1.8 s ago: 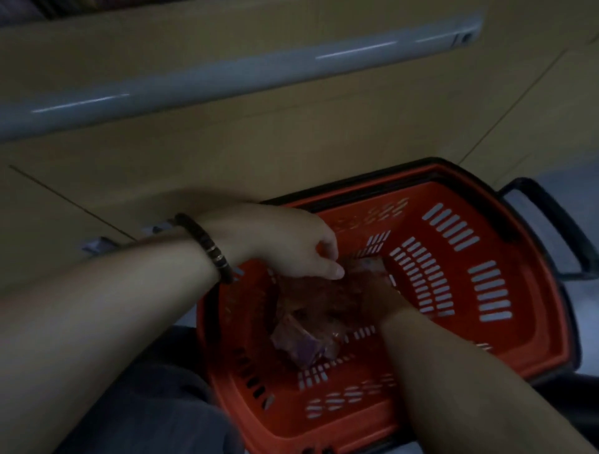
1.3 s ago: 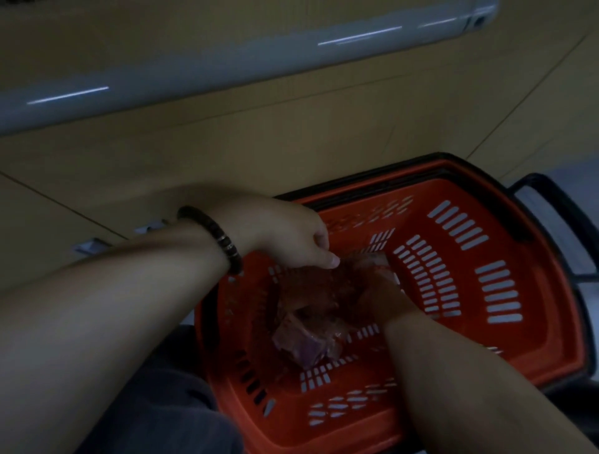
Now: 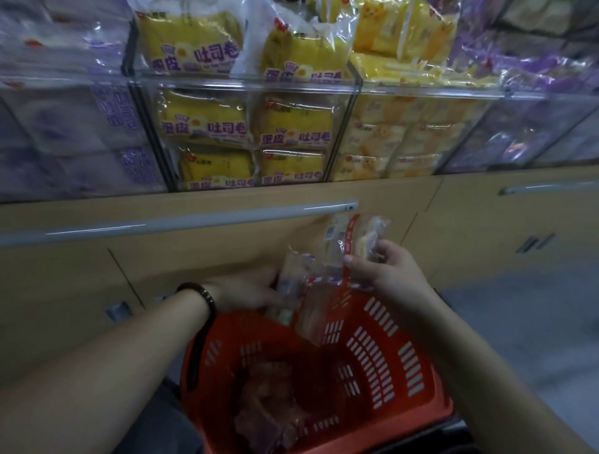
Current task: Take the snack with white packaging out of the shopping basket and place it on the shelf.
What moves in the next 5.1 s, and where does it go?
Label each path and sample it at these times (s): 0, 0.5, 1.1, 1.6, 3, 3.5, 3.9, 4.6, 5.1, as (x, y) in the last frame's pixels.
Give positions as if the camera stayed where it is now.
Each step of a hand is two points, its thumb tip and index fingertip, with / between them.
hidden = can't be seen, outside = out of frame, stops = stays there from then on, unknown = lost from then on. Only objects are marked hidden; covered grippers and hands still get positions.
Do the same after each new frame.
white snack pack with purple print: (303, 295) (299, 274) (281, 276) (303, 249) outside outside outside outside outside
white snack pack with purple print: (354, 242) (361, 247) (315, 260) (329, 279) outside outside outside outside outside
left hand: (303, 304)/(303, 295) (297, 271)/(306, 273) (300, 259)/(323, 270) (290, 273)/(309, 275) outside outside outside outside outside
right hand: (347, 259)/(349, 252) (373, 266)/(385, 249) (326, 273)/(336, 232) (336, 272)/(359, 262) outside outside outside outside outside

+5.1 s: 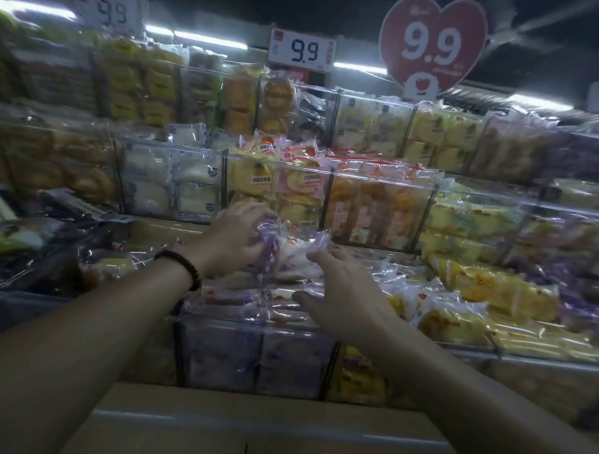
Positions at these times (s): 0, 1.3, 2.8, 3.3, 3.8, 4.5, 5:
white snack pack with purple print: (259, 251) (245, 237) hidden hidden hidden hidden hidden
left hand: (265, 244)/(278, 219) (301, 249)/(315, 223) outside outside outside outside outside
right hand: (295, 289)/(308, 250) (355, 329)/(355, 324) outside unknown

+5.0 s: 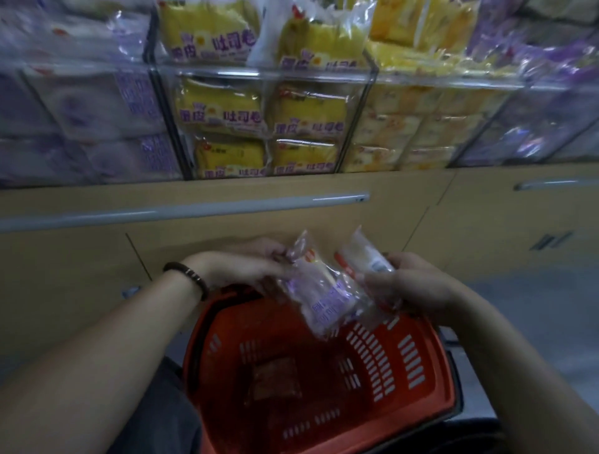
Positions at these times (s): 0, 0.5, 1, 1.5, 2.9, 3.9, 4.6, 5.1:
white snack pack with purple print: (321, 290) (308, 253) (277, 221) (244, 215) outside outside outside outside
white snack pack with purple print: (367, 269) (364, 223) (323, 232) (309, 254) outside outside outside outside
left hand: (300, 275)/(295, 276) (295, 250)/(299, 247) (308, 242)/(311, 233) (264, 233)/(263, 229) outside outside (219, 264)/(229, 270) (265, 307)/(267, 314)
right hand: (357, 286)/(362, 286) (370, 240)/(362, 207) (337, 236)/(371, 192) (336, 244)/(370, 168) outside outside (269, 237)/(254, 239) (287, 376)/(292, 370)

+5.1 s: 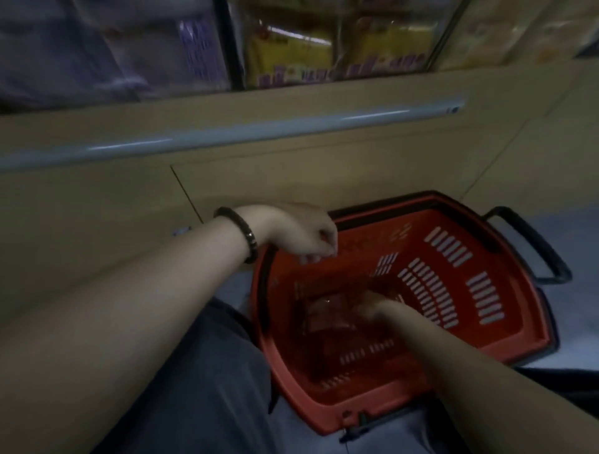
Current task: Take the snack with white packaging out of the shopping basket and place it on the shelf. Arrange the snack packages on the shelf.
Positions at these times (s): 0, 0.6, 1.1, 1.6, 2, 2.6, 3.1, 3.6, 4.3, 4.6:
white snack pack with purple print: (329, 313) (316, 317) (340, 300) (385, 212) (380, 192) outside hidden outside outside outside
left hand: (332, 246)/(332, 254) (347, 219)/(348, 226) (338, 236)/(332, 228) (369, 219)/(366, 193) (360, 185)/(347, 170) outside unknown
right hand: (345, 314)/(347, 308) (313, 317)/(314, 318) (338, 281)/(339, 287) (423, 198)/(397, 205) (418, 186)/(412, 197) (373, 20)/(400, 52) unknown

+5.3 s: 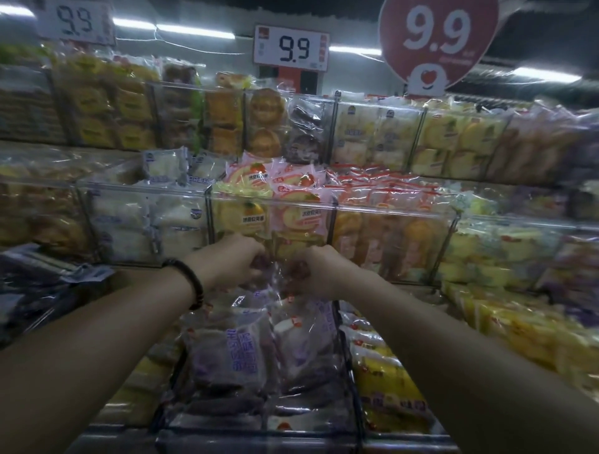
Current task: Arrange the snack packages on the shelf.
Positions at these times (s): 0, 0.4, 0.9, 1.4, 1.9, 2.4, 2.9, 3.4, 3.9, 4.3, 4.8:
white snack pack with purple print: (239, 304) (239, 304) (239, 304) (239, 304) (239, 304) (239, 304) (239, 304) (239, 304) (239, 304) (236, 328) (245, 324)
white snack pack with purple print: (305, 337) (305, 337) (305, 337) (305, 337) (305, 337) (305, 337) (305, 337) (305, 337) (305, 337) (292, 345) (300, 316)
left hand: (263, 275)/(262, 268) (256, 279)/(262, 273) (250, 270)/(257, 266) (254, 281)/(260, 267) (258, 269)/(258, 260) (255, 300)/(262, 292) (266, 286)/(263, 281) (265, 284)/(249, 289) (270, 289)/(246, 266) (253, 294)/(265, 292) (234, 338)/(262, 301)
right hand: (286, 289)/(286, 272) (303, 255)/(298, 253) (306, 262)/(296, 257) (294, 267)/(291, 261) (294, 279)/(285, 274) (293, 304)/(284, 287) (313, 266)/(303, 260) (303, 275)/(301, 272) (295, 277)/(304, 273) (296, 335)/(276, 314) (305, 317)/(299, 287)

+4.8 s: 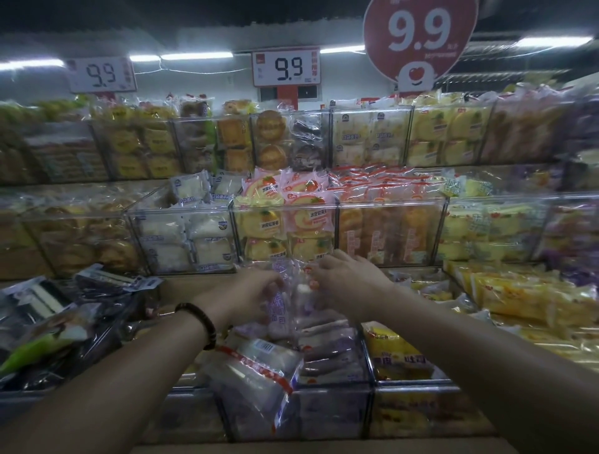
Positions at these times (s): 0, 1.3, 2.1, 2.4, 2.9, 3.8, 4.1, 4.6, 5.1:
white snack pack with purple print: (273, 307) (272, 301) (249, 329) (249, 329) (249, 329) hidden hidden hidden hidden
white snack pack with purple print: (255, 376) (255, 376) (255, 378) (259, 329) (261, 322) (267, 313) stops
left hand: (265, 321)/(284, 290) (264, 300)/(281, 269) (230, 413)/(247, 349) (242, 321)/(234, 307) (267, 346)/(244, 297) (244, 335)/(267, 305) (244, 337)/(263, 299) (270, 325)/(278, 296) (232, 332)/(263, 293)
right hand: (320, 298)/(313, 276) (323, 309)/(304, 261) (280, 425)/(263, 367) (286, 318)/(286, 325) (283, 307)/(288, 307) (286, 324)/(295, 320) (282, 325)/(291, 316) (294, 330)/(300, 332) (316, 323)/(303, 319)

